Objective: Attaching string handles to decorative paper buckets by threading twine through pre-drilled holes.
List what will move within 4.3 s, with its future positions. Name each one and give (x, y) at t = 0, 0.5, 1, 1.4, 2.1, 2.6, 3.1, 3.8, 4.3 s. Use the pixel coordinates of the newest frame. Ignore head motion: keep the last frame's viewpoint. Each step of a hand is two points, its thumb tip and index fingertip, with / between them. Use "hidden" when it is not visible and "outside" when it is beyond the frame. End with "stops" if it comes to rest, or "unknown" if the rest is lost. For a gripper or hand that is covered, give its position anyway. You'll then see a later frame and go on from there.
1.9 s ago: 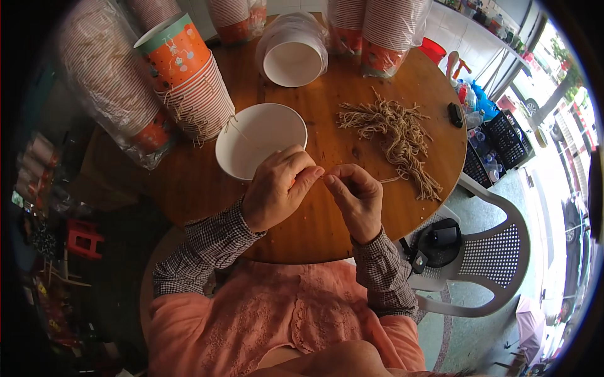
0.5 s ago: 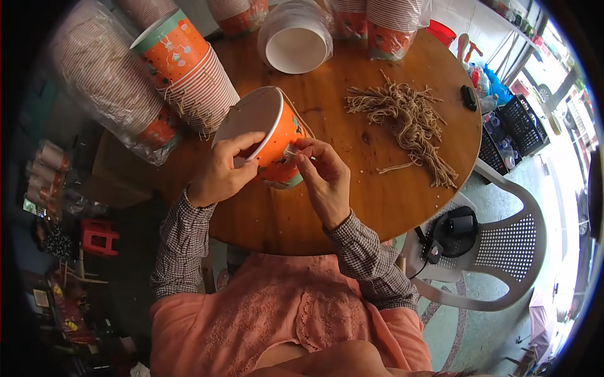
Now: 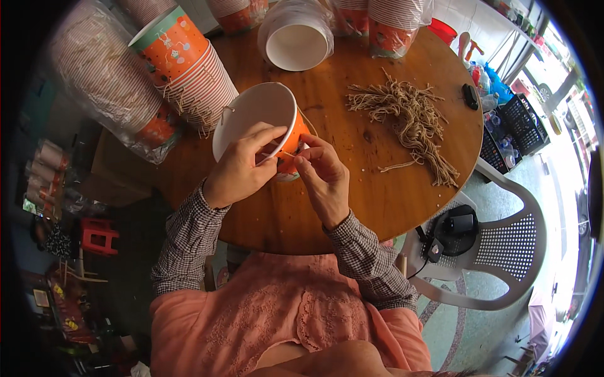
orange Halloween paper bucket: (262, 130) (264, 128) (269, 125) (256, 124) (255, 106) (274, 78) (283, 66) (274, 77) (276, 77)
piece of twine: (310, 126) (313, 128) (323, 112) (285, 145) (277, 115) (285, 70) (303, 85) (289, 76) (297, 82)
left hand: (272, 156)/(285, 129) (283, 158)/(293, 135) (276, 156)/(279, 149) (274, 149)/(271, 143) (269, 120)/(267, 112) (293, 90)/(290, 89) (293, 79)/(297, 79) (281, 70)/(286, 72) (293, 81)/(293, 80)
right hand: (299, 160)/(300, 159) (298, 158)/(302, 155) (323, 138)/(321, 127) (291, 128)/(290, 124) (282, 111)/(282, 109) (302, 81)/(304, 80) (322, 60)/(319, 54) (305, 80)/(302, 70) (311, 65)/(310, 64)

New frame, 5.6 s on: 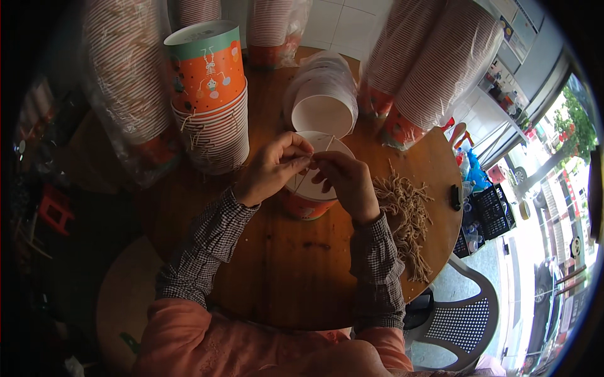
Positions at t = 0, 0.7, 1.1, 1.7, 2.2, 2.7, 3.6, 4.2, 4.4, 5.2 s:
orange Halloween paper bucket: (311, 179) (311, 179) (311, 179) (311, 179) (311, 179) (311, 179) (311, 179) (308, 163) (306, 167) (311, 173)
piece of twine: (312, 162) (313, 164) (307, 168) (306, 170) (307, 172) (313, 171) (308, 178) (331, 175) (331, 173) hidden
left hand: (312, 161)/(313, 151) (306, 160)/(306, 153) (299, 169)/(302, 162) (299, 159)/(310, 160) (301, 174)/(304, 170) (299, 185)/(297, 184) (304, 188)/(300, 186) (297, 197)/(291, 194) (290, 194)/(287, 189) (302, 160)/(298, 157)
right hand: (322, 165)/(317, 162) (317, 166)/(318, 161) (314, 168)/(314, 163) (314, 169)/(313, 157) (321, 166)/(319, 162) (326, 159)/(325, 159) (320, 179)/(317, 165) (361, 153)/(363, 148) (356, 160)/(354, 161) (334, 198)/(332, 190)

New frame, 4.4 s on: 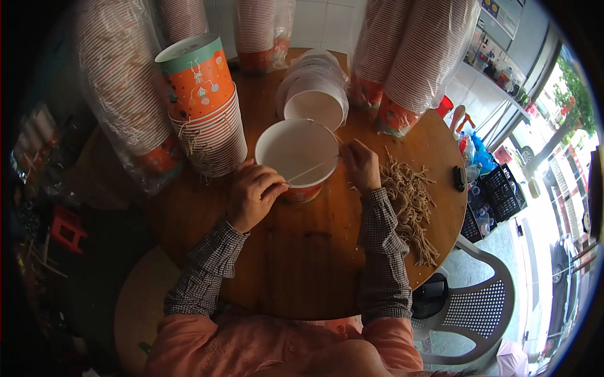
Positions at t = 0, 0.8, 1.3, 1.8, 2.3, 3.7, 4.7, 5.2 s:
orange Halloween paper bucket: (297, 158) (299, 163) (191, 62) (198, 78) stops
orange Halloween paper bucket: (314, 106) (314, 106) (314, 106) (314, 106) (314, 106) (301, 140) (298, 171) (287, 163)
plastic-sleeved stack of paper buckets: (314, 75) (314, 75) (314, 75) (314, 75) (314, 75) (314, 89) (309, 103) (309, 103)
left hand: (285, 185)/(280, 181) (291, 152)/(287, 150) (153, 82)/(157, 84) (177, 129)/(177, 138) (271, 146)/(270, 141) (277, 143)/(269, 136) (260, 168)/(254, 156) (260, 169)/(251, 157)
right hand: (347, 148)/(346, 150) (332, 188)/(328, 181) (319, 196)/(317, 190) (320, 198)/(317, 192) (338, 149)/(340, 145) (325, 162)/(339, 136) (379, 195)/(379, 192) (360, 185)/(357, 186)

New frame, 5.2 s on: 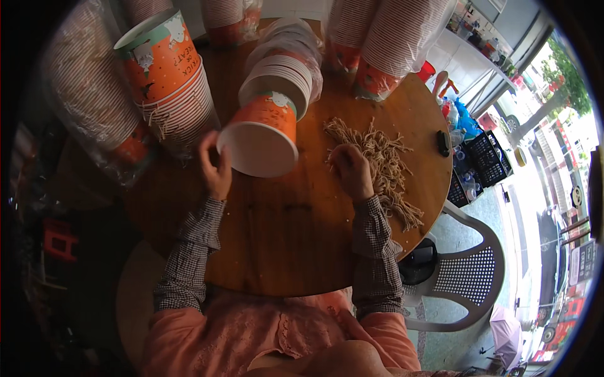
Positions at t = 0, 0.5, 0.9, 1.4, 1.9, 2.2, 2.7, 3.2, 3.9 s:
orange Halloween paper bucket: (260, 137) (228, 154) stops
piece of twine: (329, 158) (324, 156) (307, 164) (302, 165) (309, 172) (338, 179) (337, 170) stops
bundle of cut twine: (380, 160) (380, 160) (380, 160) (380, 160) (380, 160) (393, 157) (387, 157) stops
left hand: (232, 146)/(222, 135) (299, 172)/(297, 169) (300, 166)/(299, 174) (294, 169)/(292, 170) (298, 175)/(295, 171) (303, 187)/(301, 185) (291, 182)/(289, 177) (291, 182)/(289, 184) (290, 185)/(283, 178)
right hand: (338, 153)/(334, 155) (337, 160)/(337, 158) (305, 174)/(306, 169) (302, 173)/(303, 170) (322, 167)/(323, 166) (385, 151)/(390, 156) (299, 185)/(300, 180) (300, 185)/(301, 182) (303, 181)/(303, 183)

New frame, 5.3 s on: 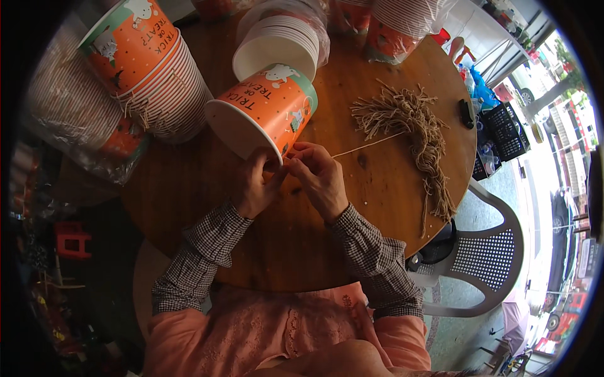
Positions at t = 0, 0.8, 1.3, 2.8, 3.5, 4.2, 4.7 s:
orange Halloween paper bucket: (264, 113) (262, 117) (261, 112) (231, 112) stops
piece of twine: (357, 149) (360, 152) (360, 141) (353, 155) (344, 160) (347, 159) (344, 151)
left hand: (287, 167)/(278, 154) (289, 157)/(290, 149) (309, 168)/(310, 162) (292, 157)/(291, 154) (290, 161)/(289, 153) (278, 148)/(280, 148) (278, 149)/(267, 131)
right hand: (294, 161)/(296, 159) (301, 158)/(302, 154) (313, 152)/(316, 141) (306, 163)/(307, 150) (297, 166)/(297, 160) (303, 161)/(300, 160) (291, 160)/(289, 156)

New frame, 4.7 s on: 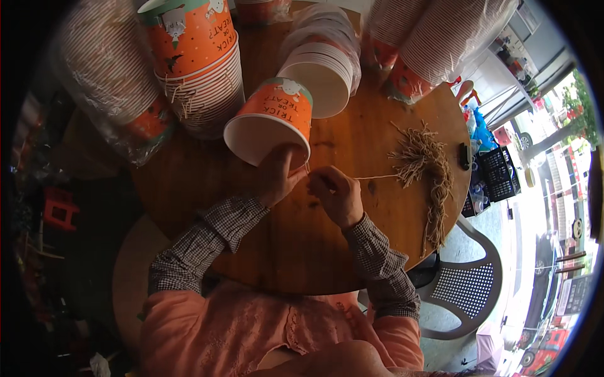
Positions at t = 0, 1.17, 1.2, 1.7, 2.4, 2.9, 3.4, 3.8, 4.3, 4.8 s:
orange Halloween paper bucket: (271, 124) (301, 127) (300, 128) (308, 132) (308, 132) (308, 132) (308, 132) (308, 132) (308, 132) (311, 141)
piece of twine: (363, 178) (347, 172) (347, 172) (355, 169) (354, 165) (353, 166) (347, 168) (349, 169) (353, 174) (355, 173)
left hand: (304, 165)/(298, 148) (353, 143)/(353, 136) (351, 143)/(351, 137) (360, 145)/(358, 147) (355, 144)/(356, 147) (351, 132)/(352, 138) (353, 136)/(353, 141) (350, 137)/(351, 140) (356, 146)/(353, 144) (349, 138)/(355, 144)
right hand: (317, 178)/(315, 174) (360, 141)/(358, 136) (363, 141)/(360, 135) (372, 119)/(369, 114) (368, 145)/(369, 143) (360, 144)/(361, 137) (359, 137)/(356, 133) (356, 150)/(359, 142) (361, 150)/(364, 145) (358, 150)/(363, 138)

